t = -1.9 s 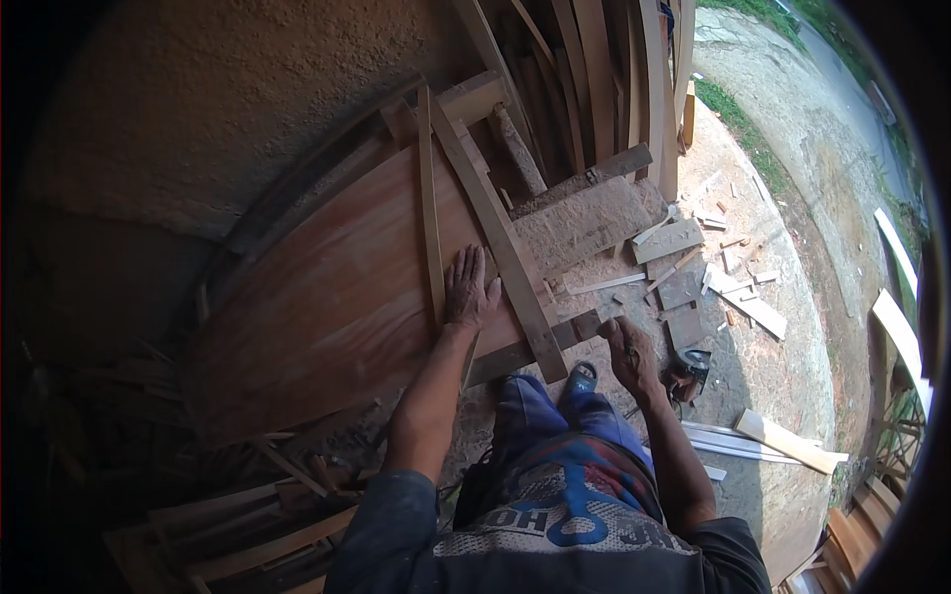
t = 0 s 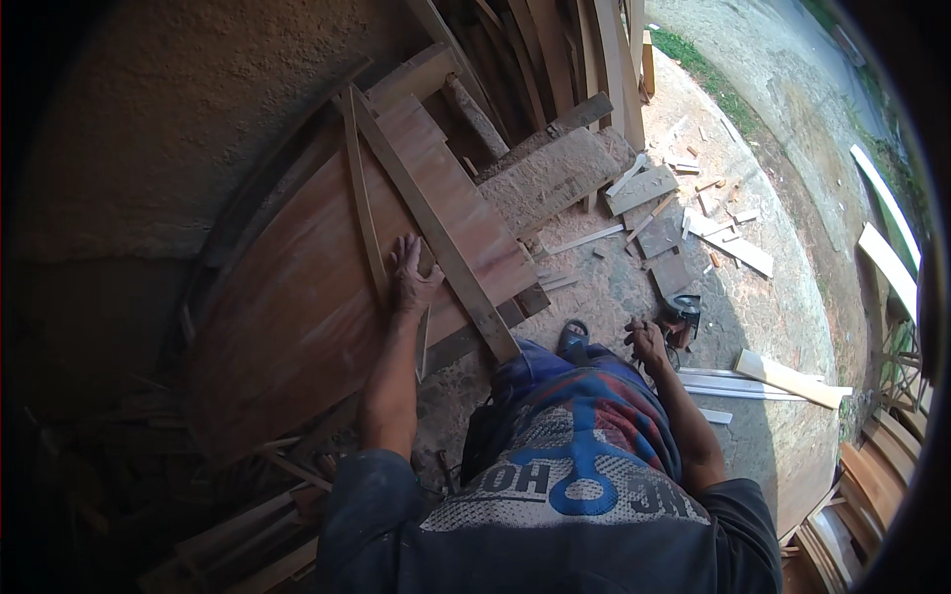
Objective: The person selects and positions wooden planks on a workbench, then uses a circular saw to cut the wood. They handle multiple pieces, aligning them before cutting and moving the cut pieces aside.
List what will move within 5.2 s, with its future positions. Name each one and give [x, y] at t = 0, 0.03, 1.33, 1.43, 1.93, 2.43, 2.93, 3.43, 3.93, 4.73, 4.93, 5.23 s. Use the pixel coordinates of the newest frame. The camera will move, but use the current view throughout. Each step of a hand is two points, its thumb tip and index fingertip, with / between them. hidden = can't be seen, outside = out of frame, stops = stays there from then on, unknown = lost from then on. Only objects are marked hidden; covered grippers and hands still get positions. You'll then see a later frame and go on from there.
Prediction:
red and black circular saw: [679, 322] [679, 322] [679, 322] [679, 322] [679, 322] [679, 322] [679, 322] [679, 322] [690, 319] [645, 347] [616, 357] [596, 371]
left hand: [436, 268]/[417, 237] [437, 267]/[417, 237] [435, 266]/[416, 234] [433, 266]/[414, 236] [435, 267]/[415, 235] [433, 267]/[413, 234] [426, 272]/[414, 239] [422, 268]/[396, 241] [410, 282]/[394, 245] [439, 272]/[430, 233] [443, 270]/[434, 233] [445, 268]/[430, 234]
right hand: [635, 318]/[627, 331] [636, 318]/[627, 331] [589, 455]/[591, 450] [586, 464]/[590, 457] [589, 473]/[592, 474] [593, 466]/[597, 470] [632, 391]/[633, 390] [654, 330]/[657, 329] [666, 334]/[669, 320] [664, 366]/[666, 353] [632, 387]/[642, 372] [606, 410]/[627, 393]

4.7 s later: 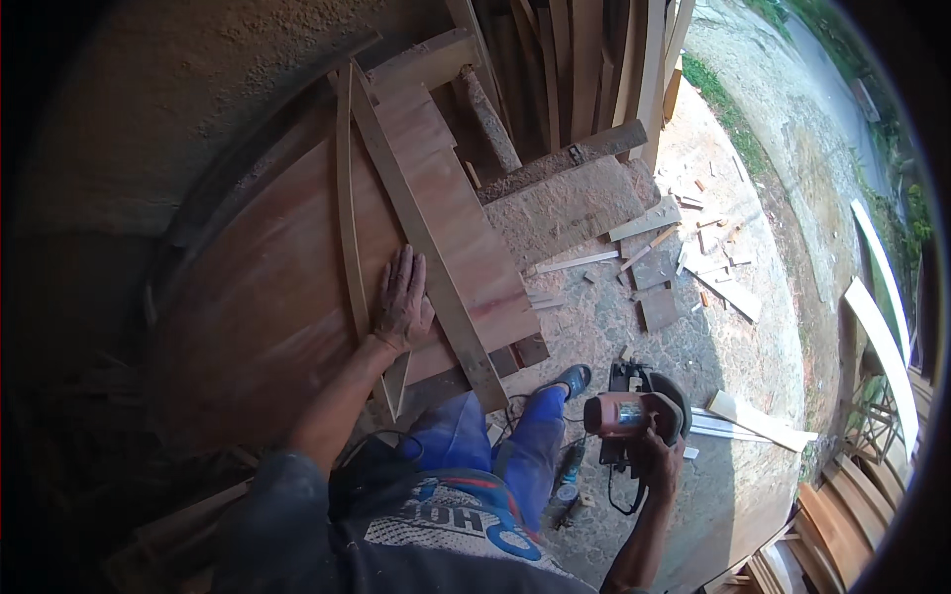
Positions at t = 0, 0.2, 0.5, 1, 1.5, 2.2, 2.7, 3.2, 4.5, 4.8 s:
red and black circular saw: [639, 414] [613, 433] [592, 453] [551, 434] [515, 430] [505, 427] [506, 419] [508, 416] [500, 392] [494, 397]
right hand: [653, 430]/[656, 414] [621, 457]/[632, 440] [594, 483]/[617, 467] [557, 470]/[581, 449] [533, 462]/[551, 437] [525, 462]/[537, 442] [527, 462]/[540, 437] [533, 459]/[543, 433] [540, 434]/[542, 411] [534, 439]/[536, 415]

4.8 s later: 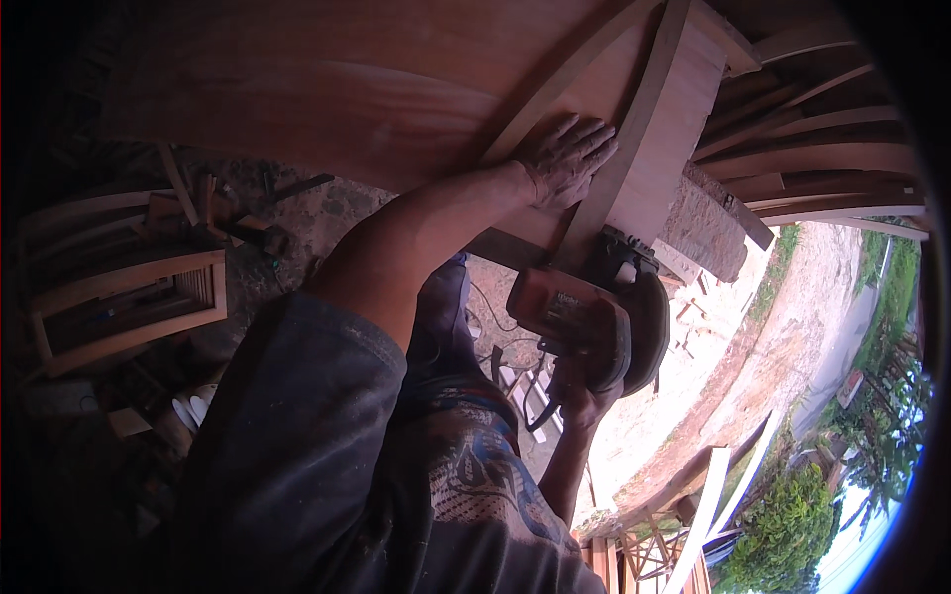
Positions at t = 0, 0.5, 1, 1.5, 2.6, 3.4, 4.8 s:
red and black circular saw: [594, 313] [602, 297] [613, 279] [631, 256] [649, 215] [675, 176] [701, 121]
left hand: [588, 176]/[612, 143] [578, 178]/[608, 142] [577, 176]/[607, 143] [578, 176]/[609, 143] [580, 181]/[605, 148] [612, 191]/[635, 159] [587, 187]/[606, 150]
right hand: [569, 364]/[584, 346] [566, 344]/[582, 330] [578, 325]/[597, 309] [597, 299]/[616, 283] [619, 262]/[631, 245] [651, 212]/[660, 192] [686, 140]/[694, 116]

